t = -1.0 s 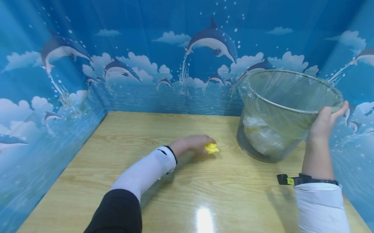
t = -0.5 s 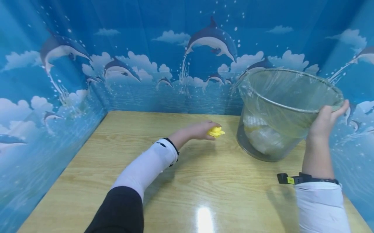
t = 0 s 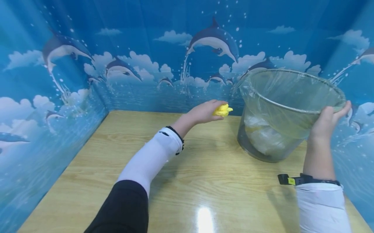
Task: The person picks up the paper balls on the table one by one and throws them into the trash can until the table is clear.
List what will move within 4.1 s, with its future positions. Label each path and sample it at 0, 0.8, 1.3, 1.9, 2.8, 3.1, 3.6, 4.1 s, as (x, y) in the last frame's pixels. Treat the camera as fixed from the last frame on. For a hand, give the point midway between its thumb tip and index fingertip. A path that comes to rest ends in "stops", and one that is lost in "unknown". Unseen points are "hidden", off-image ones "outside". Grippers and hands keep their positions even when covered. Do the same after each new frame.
yellow crumpled paper ball: (223, 111) (238, 81) (265, 74) (284, 83) hidden hidden hidden hidden
left hand: (225, 111) (242, 80) (268, 74) (287, 84) (293, 83) (286, 82) (247, 74) (187, 88)

